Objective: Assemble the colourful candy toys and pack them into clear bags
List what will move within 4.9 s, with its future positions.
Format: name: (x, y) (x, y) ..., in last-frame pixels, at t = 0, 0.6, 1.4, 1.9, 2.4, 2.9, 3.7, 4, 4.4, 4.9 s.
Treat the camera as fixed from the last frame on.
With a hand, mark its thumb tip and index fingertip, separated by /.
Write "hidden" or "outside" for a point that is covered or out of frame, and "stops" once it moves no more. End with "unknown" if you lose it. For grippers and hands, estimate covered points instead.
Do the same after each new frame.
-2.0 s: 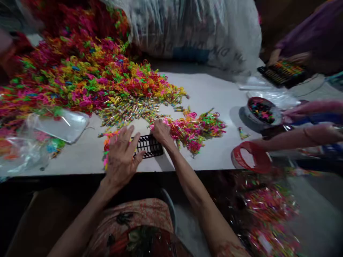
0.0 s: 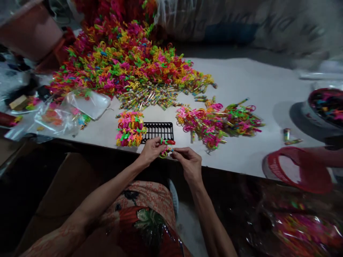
red, green and pink toy bicycle: (166, 148) (164, 150) (165, 145) (162, 133) (151, 120) hidden hidden hidden hidden hidden
red and pink toy bicycle: hidden hidden hidden hidden hidden (195, 120) (168, 125) (162, 132) (150, 139) hidden
left hand: (171, 146)/(165, 146) (167, 147)/(164, 147) (168, 143)/(163, 147) (147, 120)/(151, 112) (147, 132)/(152, 117) (147, 129)/(152, 118) (148, 129)/(153, 118) (148, 127)/(152, 119) (149, 128)/(153, 118) (149, 130)/(154, 120)
right hand: (173, 151)/(175, 150) (170, 151)/(172, 150) (169, 151)/(169, 147) (163, 135)/(162, 134) (148, 122)/(148, 125) (188, 119)/(188, 121) (163, 131)/(168, 129) (150, 135)/(153, 135) (148, 140)/(145, 142) (206, 124)/(201, 125)

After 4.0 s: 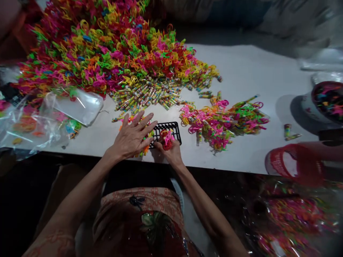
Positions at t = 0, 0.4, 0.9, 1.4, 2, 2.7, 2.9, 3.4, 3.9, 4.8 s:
red and pink toy bicycle: (167, 138) (154, 145) hidden hidden hidden hidden hidden hidden hidden hidden
yellow and pink toy bicycle: hidden hidden (206, 127) (179, 127) (158, 124) hidden hidden hidden hidden hidden
pink, red and orange toy bicycle: hidden hidden hidden hidden hidden (189, 114) (175, 127) (173, 130) (160, 140) hidden
right hand: (154, 142)/(157, 142) (151, 147)/(148, 149) (214, 126)/(208, 126) (166, 131)/(171, 132) (154, 128)/(153, 130) (192, 121)/(189, 120) (174, 133)/(177, 132) (162, 136)/(171, 134) (154, 143)/(155, 146) (193, 137)/(196, 138)

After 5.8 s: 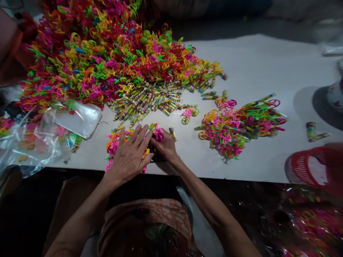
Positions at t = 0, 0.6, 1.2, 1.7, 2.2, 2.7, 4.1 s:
lime and pink toy bicycle: (189, 114) (188, 114) (170, 160) (172, 157) (176, 161) (181, 167) (168, 163)
small candy tube: (173, 133) (173, 133) (173, 133) (175, 132) (187, 167) (189, 174) hidden
left hand: (150, 152)/(153, 132) (153, 151)/(155, 133) (176, 157)/(174, 154) (176, 156)/(171, 155) (181, 161)/(177, 157) (185, 169)/(176, 164) (154, 179)/(158, 164)
right hand: (150, 136)/(152, 138) (183, 117)/(185, 111) (172, 137)/(174, 136) (179, 133)/(177, 134) (185, 158)/(182, 157) (188, 167)/(186, 163) (172, 172)/(169, 171)

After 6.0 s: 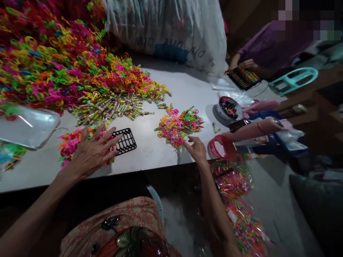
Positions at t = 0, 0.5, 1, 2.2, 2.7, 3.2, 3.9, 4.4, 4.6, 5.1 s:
pink and green toy bicycle: hidden (168, 132) (156, 132) (132, 128) (116, 131) hidden hidden hidden hidden hidden
lime and pink toy bicycle: hidden hidden hidden hidden hidden hidden (137, 137) (124, 148) (121, 149) (127, 152)
left hand: (115, 147)/(123, 137) (112, 145)/(121, 140) (114, 146)/(120, 142) (115, 145)/(116, 129) (114, 144)/(114, 125) (113, 143)/(117, 129) (117, 144)/(121, 129) stops
right hand: (184, 140)/(185, 137) (166, 133)/(165, 133) (162, 129)/(164, 131) (128, 136)/(129, 133) (114, 132)/(117, 134) (145, 131)/(142, 129) (132, 144)/(137, 146) (121, 149)/(121, 153) (120, 148)/(120, 151) (121, 150)/(122, 156)

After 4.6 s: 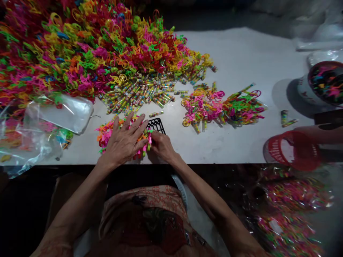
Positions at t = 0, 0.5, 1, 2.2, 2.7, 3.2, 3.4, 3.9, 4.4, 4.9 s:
lime and pink toy bicycle: (149, 141) (155, 145) hidden hidden hidden hidden hidden hidden hidden hidden
yellow, pink and green toy bicycle: hidden hidden hidden (190, 125) (166, 125) hidden hidden hidden hidden hidden
yellow and pink toy bicycle: hidden hidden hidden hidden hidden hidden hidden (214, 117) (174, 129) (161, 138)
left hand: (146, 138)/(149, 122) (146, 137)/(148, 122) (154, 140)/(153, 122) (149, 138)/(150, 125) (149, 143)/(148, 120) (149, 143)/(153, 124) (149, 141)/(153, 123) (153, 139)/(155, 120) (152, 139)/(154, 120) (151, 137)/(154, 121)
right hand: (148, 140)/(148, 144) (149, 143)/(150, 149) (148, 146)/(145, 145) (191, 129)/(193, 130) (160, 131)/(161, 130) (143, 132)/(140, 130) (171, 122)/(170, 118) (207, 122)/(207, 120) (165, 136)/(173, 134) (152, 141)/(155, 143)

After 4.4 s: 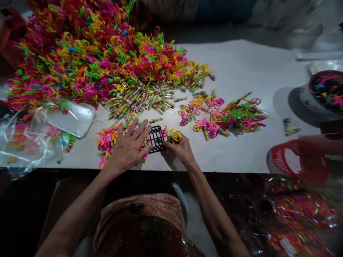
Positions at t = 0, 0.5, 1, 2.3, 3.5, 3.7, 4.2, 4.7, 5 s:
yellow and pink toy bicycle: (172, 135) (159, 143) (158, 147) hidden hidden hidden hidden hidden hidden
yellow and pink toy bicycle: hidden hidden hidden (192, 114) (174, 130) (169, 128) (153, 129) hidden hidden
left hand: (150, 144)/(152, 126) (148, 142)/(152, 127) (150, 143)/(153, 128) (146, 143)/(149, 128) (146, 144)/(149, 130) (147, 144)/(149, 128) (148, 145)/(149, 125) (146, 143)/(150, 129) (165, 157)/(169, 139)
right hand: (163, 142)/(171, 140) (150, 146)/(153, 148) (152, 148)/(154, 152) (192, 118)/(190, 116) (180, 134)/(180, 134) (168, 135)/(172, 133) (148, 132)/(148, 135) (180, 113)/(174, 113) (181, 125)/(177, 124)

